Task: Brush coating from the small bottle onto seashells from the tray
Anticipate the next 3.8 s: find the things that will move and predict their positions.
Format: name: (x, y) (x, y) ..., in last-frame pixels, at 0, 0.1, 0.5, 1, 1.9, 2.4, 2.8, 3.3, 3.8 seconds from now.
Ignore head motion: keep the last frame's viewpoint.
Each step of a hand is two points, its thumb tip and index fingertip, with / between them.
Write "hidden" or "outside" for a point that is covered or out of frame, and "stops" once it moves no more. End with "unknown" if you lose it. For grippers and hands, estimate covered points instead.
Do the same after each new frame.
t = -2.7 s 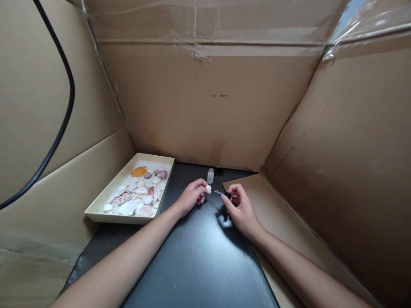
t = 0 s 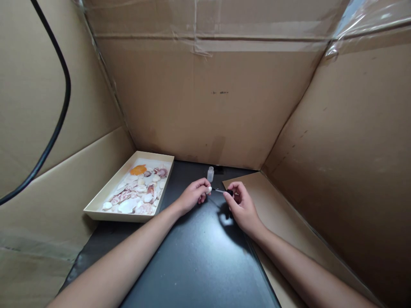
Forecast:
left hand: (210, 189)/(209, 191) (209, 189)/(208, 190) (209, 188)/(208, 190) (208, 188)/(207, 189) (205, 183)/(203, 183) stops

